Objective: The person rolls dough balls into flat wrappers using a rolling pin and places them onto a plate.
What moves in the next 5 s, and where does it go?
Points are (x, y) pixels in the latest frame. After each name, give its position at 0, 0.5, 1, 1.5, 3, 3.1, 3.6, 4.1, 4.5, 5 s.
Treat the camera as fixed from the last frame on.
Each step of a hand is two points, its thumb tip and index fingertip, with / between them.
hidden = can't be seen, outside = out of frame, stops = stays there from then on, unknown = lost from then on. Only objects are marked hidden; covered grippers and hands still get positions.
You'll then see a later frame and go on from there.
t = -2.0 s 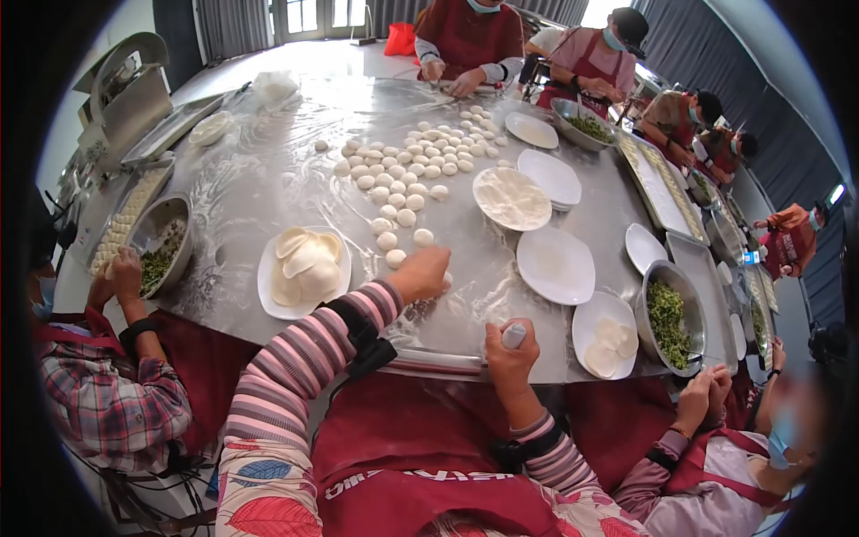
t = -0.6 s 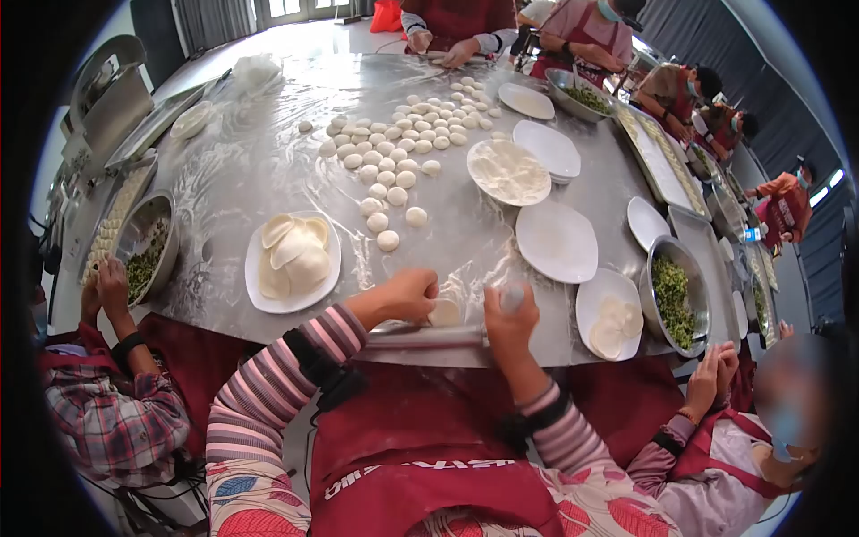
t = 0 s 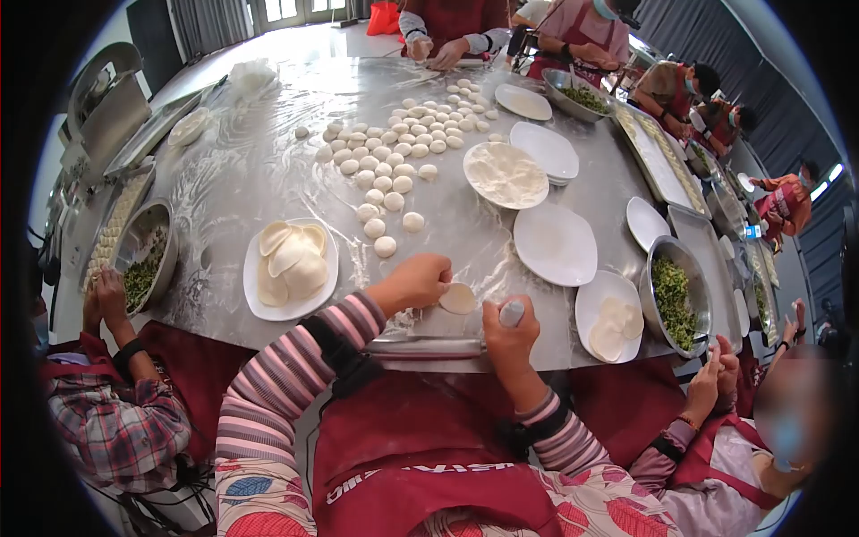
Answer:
metal rolling pin with handle: (427, 349) (425, 315) (425, 340) (423, 353) (414, 355) (420, 358) (427, 329) (422, 348) (424, 350) (421, 339)
dough ball / wrapper: (458, 298) (446, 293) (444, 309) (444, 308) (295, 267) stops
dough ball / wrapper: (385, 246) (385, 246) (385, 246) (385, 246) (384, 244) (400, 249) (444, 300) (443, 317) (446, 312) (444, 310)
left hand: (444, 284)/(439, 280) (435, 285)/(432, 284) (430, 299)/(432, 292) (431, 300)/(428, 297) (387, 243)/(374, 239) (402, 251)/(389, 247) (434, 294)/(432, 295) (430, 308)/(428, 308) (433, 301)/(431, 296) (434, 300)/(430, 297)
right hand: (488, 301)/(504, 306) (470, 248)/(487, 243) (484, 285)/(502, 282) (484, 309)/(506, 302) (489, 315)/(505, 320) (489, 317)/(505, 323) (476, 270)/(495, 268) (485, 288)/(504, 284) (486, 294)/(506, 290) (482, 284)/(500, 278)

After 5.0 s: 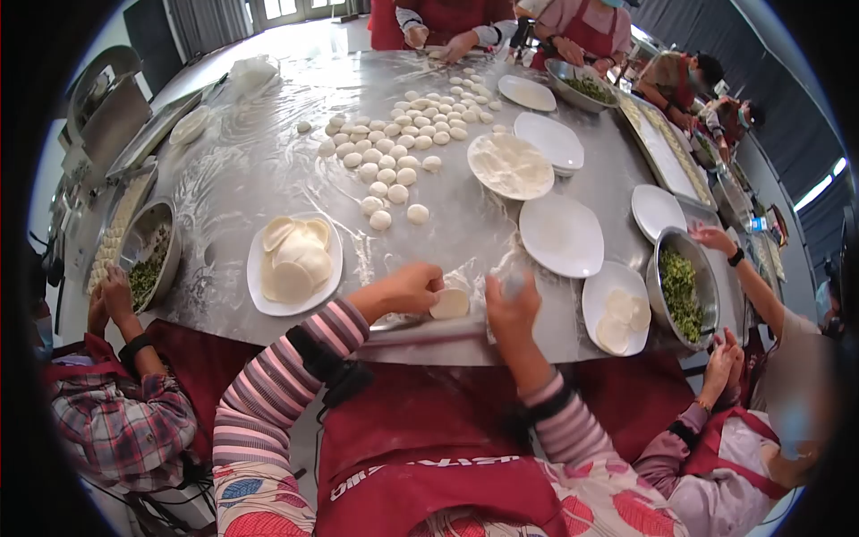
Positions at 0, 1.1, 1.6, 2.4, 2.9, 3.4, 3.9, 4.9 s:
metal rolling pin with handle: (427, 332) (433, 321) (428, 338) (413, 342) (431, 343) (427, 312) (431, 317) (426, 343)
dough ball / wrapper: (450, 302) (453, 294) (446, 299) (298, 253) (298, 253) (298, 253) hidden hidden
dough ball / wrapper: (417, 213) (417, 213) (417, 213) (417, 213) (421, 209) (435, 247) (450, 288) (447, 306)
left hand: (440, 292)/(436, 289) (444, 286)/(440, 282) (432, 286)/(431, 283) (285, 231)/(282, 226) (420, 220)/(428, 213) (438, 291)/(430, 286) (442, 288)/(438, 284) (439, 298)/(435, 297)
right hand: (488, 275)/(506, 269) (484, 264)/(505, 256) (492, 280)/(511, 276) (493, 294)/(510, 297) (494, 297)/(510, 300) (477, 244)/(496, 243) (482, 254)/(503, 250) (490, 292)/(509, 288)

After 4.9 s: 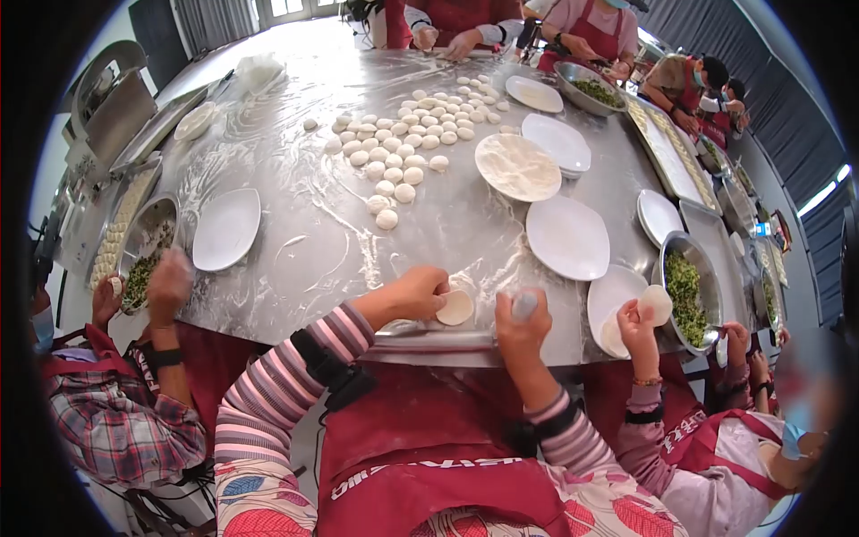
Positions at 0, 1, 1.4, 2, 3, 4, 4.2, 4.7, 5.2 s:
metal rolling pin with handle: (432, 345) (439, 311) (440, 314) (438, 329) (413, 343) (445, 340) (445, 327) (441, 343) (439, 320)
dough ball / wrapper: (454, 307) (462, 287) (460, 290) (453, 301) (324, 242) stops
dough ball / wrapper: (387, 219) (387, 219) (387, 219) (387, 219) (387, 219) (446, 309) (447, 310) (451, 314) hidden
left hand: (446, 299)/(441, 299) (453, 286)/(450, 280) (454, 293)/(452, 289) (450, 287)/(447, 285) (248, 245)/(232, 239) (455, 304)/(450, 302) (454, 299)/(448, 296) (440, 308)/(438, 304) (448, 297)/(444, 290)
right hand: (498, 294)/(516, 291) (486, 246)/(503, 240) (489, 249)/(508, 246) (496, 273)/(513, 273) (500, 303)/(515, 309) (501, 287)/(519, 289) (496, 267)/(508, 269) (500, 291)/(518, 286) (485, 259)/(502, 251)

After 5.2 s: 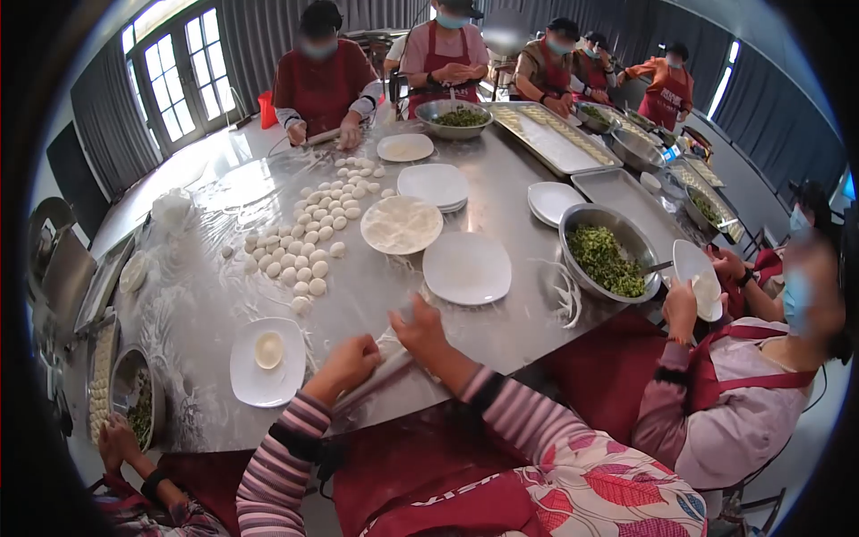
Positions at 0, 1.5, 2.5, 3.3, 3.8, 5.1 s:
metal rolling pin with handle: (376, 380) (375, 407) (373, 383) (375, 396) (378, 405) (369, 406)
dough ball / wrapper: hidden (376, 368) (382, 356) (378, 363) (379, 360) (245, 358)
left hand: (377, 358)/(373, 354) (362, 358)/(361, 357) (371, 348)/(368, 346) (363, 351)/(361, 354) (368, 355)/(360, 355) (277, 328)/(276, 316)
right hand: (393, 316)/(403, 304) (419, 348)/(432, 344) (396, 317)/(410, 308) (409, 337)/(422, 329) (418, 350)/(434, 349) (421, 351)/(431, 348)

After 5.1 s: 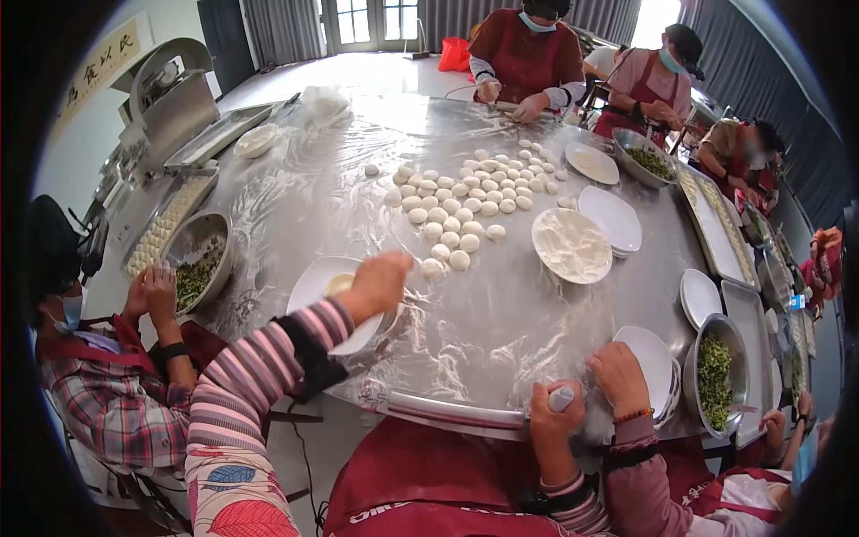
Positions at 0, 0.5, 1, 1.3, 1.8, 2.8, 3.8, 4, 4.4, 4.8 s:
metal rolling pin with handle: (454, 412) (457, 393) (455, 391) (456, 403) (460, 420) (459, 418) (476, 416) (468, 419) (466, 422) (470, 416)
bunch of dough balls: (440, 215) (440, 215) (466, 245) (487, 271) (499, 278) stops
left hand: (400, 282)/(404, 269) (389, 168)/(366, 161) (466, 205)/(467, 198) (471, 242)/(471, 229) (459, 315)/(459, 299) (458, 374)/(459, 361) (518, 333)/(521, 333) (487, 344)/(490, 332) (485, 379)/(479, 368) (475, 377)/(471, 368)

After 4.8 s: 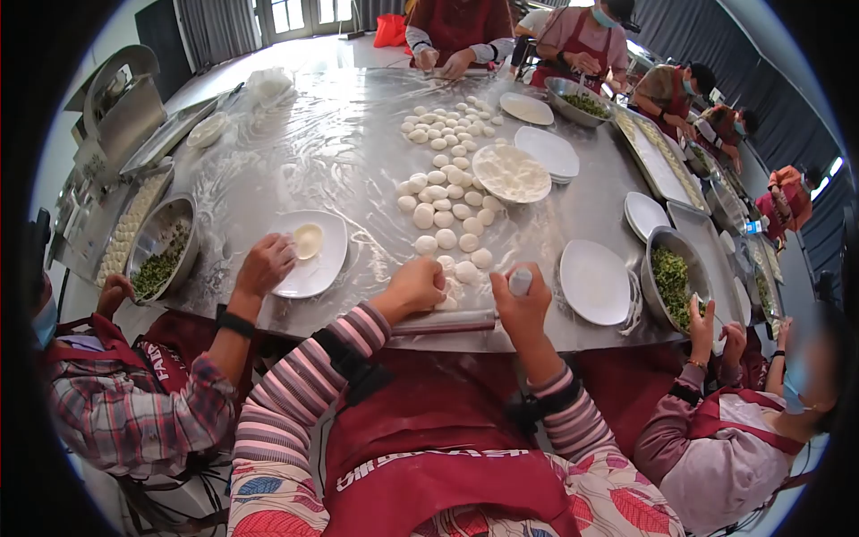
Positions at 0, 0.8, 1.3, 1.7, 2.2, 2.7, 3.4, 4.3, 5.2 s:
metal rolling pin with handle: (440, 322) (440, 319) (437, 303) (439, 303) (442, 328) (437, 336) (440, 311) (433, 330) (439, 325)
dough ball / wrapper: (448, 295) hidden hidden hidden (453, 303) (455, 310) hidden (313, 238) (313, 238)
dough ball / wrapper: hidden hidden hidden hidden hidden hidden hidden (439, 274) (448, 305)
left hand: (440, 295)/(434, 288) (444, 300)/(441, 297) (446, 289)/(443, 285) (454, 288)/(450, 285) (449, 290)/(446, 288) (447, 293)/(444, 291) (455, 290)/(450, 287) (438, 268)/(428, 262) (441, 296)/(436, 293)
right hand: (495, 274)/(510, 276) (495, 268)/(511, 265) (488, 249)/(504, 245) (486, 247)/(504, 239) (498, 281)/(517, 279) (497, 296)/(514, 296) (492, 256)/(507, 257) (498, 297)/(514, 299) (492, 283)/(507, 285)

